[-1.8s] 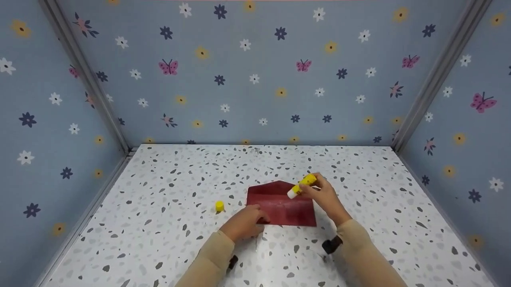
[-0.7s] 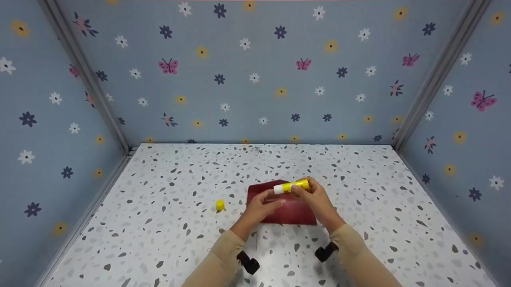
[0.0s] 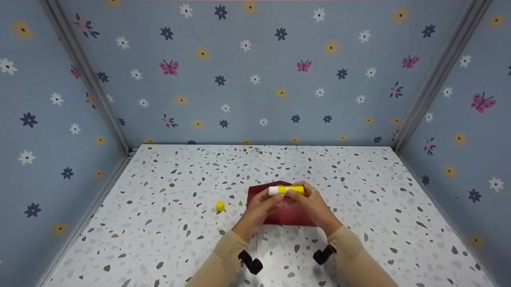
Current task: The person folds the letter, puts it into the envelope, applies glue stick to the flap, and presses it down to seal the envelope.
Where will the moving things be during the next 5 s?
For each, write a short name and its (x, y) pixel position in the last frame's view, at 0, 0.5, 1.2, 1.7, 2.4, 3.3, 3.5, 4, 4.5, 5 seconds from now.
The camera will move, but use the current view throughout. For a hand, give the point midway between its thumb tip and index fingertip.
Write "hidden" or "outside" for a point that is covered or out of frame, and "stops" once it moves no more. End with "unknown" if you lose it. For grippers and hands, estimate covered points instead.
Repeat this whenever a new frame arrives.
yellow glue stick: (287, 190) (280, 188) (278, 190) (277, 192) (277, 193) (276, 197) (276, 198) (277, 198) stops
right hand: (282, 186) (280, 193) (279, 197) (277, 200) (277, 197) (275, 206) (276, 207) (273, 203) stops

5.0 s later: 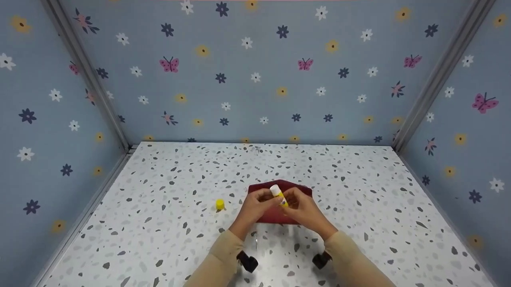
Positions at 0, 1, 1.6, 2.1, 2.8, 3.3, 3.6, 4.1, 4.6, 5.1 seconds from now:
yellow glue stick cap: (220, 204) hidden (222, 201) (221, 202) (227, 195) (248, 188) (260, 189) (270, 192) (272, 194) (275, 197)
left hand: (273, 191) (236, 186) (221, 195) (218, 199) (224, 191) (246, 183) (257, 185) (266, 189) (268, 190) (270, 193)

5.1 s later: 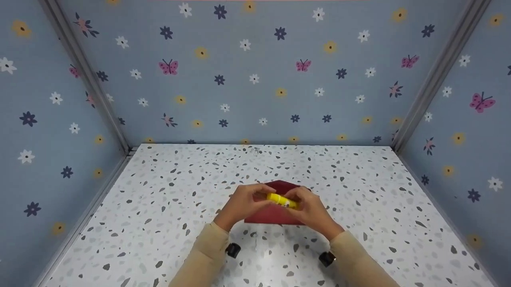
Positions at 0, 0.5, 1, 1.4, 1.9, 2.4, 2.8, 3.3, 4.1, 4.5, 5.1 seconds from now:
yellow glue stick: (287, 203) (285, 207) (285, 205) (286, 204) (289, 203) (310, 196) (331, 191) (346, 187) (358, 189) stops
yellow glue stick cap: (274, 198) (273, 200) (274, 197) (278, 195) (285, 193) (309, 185) (331, 180) (349, 177) (361, 180) stops
left hand: (269, 193) (268, 196) (271, 193) (276, 191) (272, 188) (264, 192) (260, 196) (255, 202) (249, 204) (248, 200) (245, 194)
right hand: (279, 200) (276, 204) (276, 203) (277, 202) (282, 202) (301, 193) (322, 187) (339, 182) (349, 183) (350, 179) (351, 171)

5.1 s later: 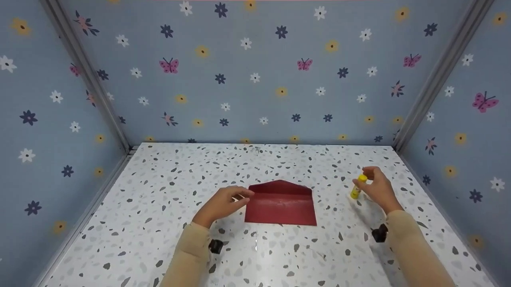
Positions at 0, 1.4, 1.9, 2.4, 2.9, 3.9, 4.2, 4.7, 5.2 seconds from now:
left hand: (246, 193) (261, 185) (262, 192) (263, 198) (263, 202) (265, 204) stops
right hand: (352, 171) (296, 187) (290, 191) (288, 198) (286, 203) stops

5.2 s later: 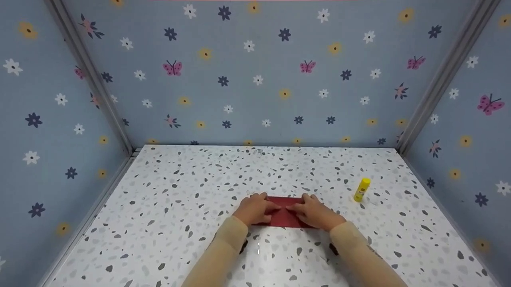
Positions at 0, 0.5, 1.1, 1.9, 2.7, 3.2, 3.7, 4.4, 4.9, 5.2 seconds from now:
right hand: (286, 206) (289, 207) (291, 208) (297, 208) (297, 208) (295, 207) (294, 207) (290, 207) stops

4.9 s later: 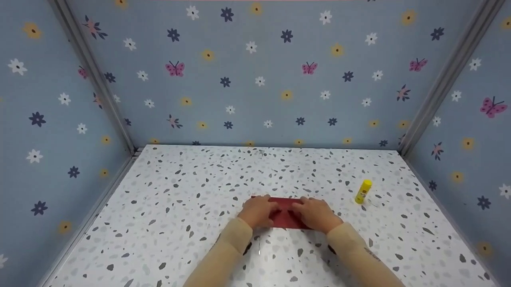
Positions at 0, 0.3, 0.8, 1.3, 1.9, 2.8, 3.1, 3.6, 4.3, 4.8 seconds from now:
left hand: (271, 212) (273, 211) (273, 211) (270, 212) (264, 209) (258, 209) (258, 209) (255, 211) (255, 232) (254, 232)
right hand: (291, 208) (289, 208) (288, 208) (291, 208) (298, 208) (303, 209) (304, 210) (303, 210) (301, 228) (302, 229)

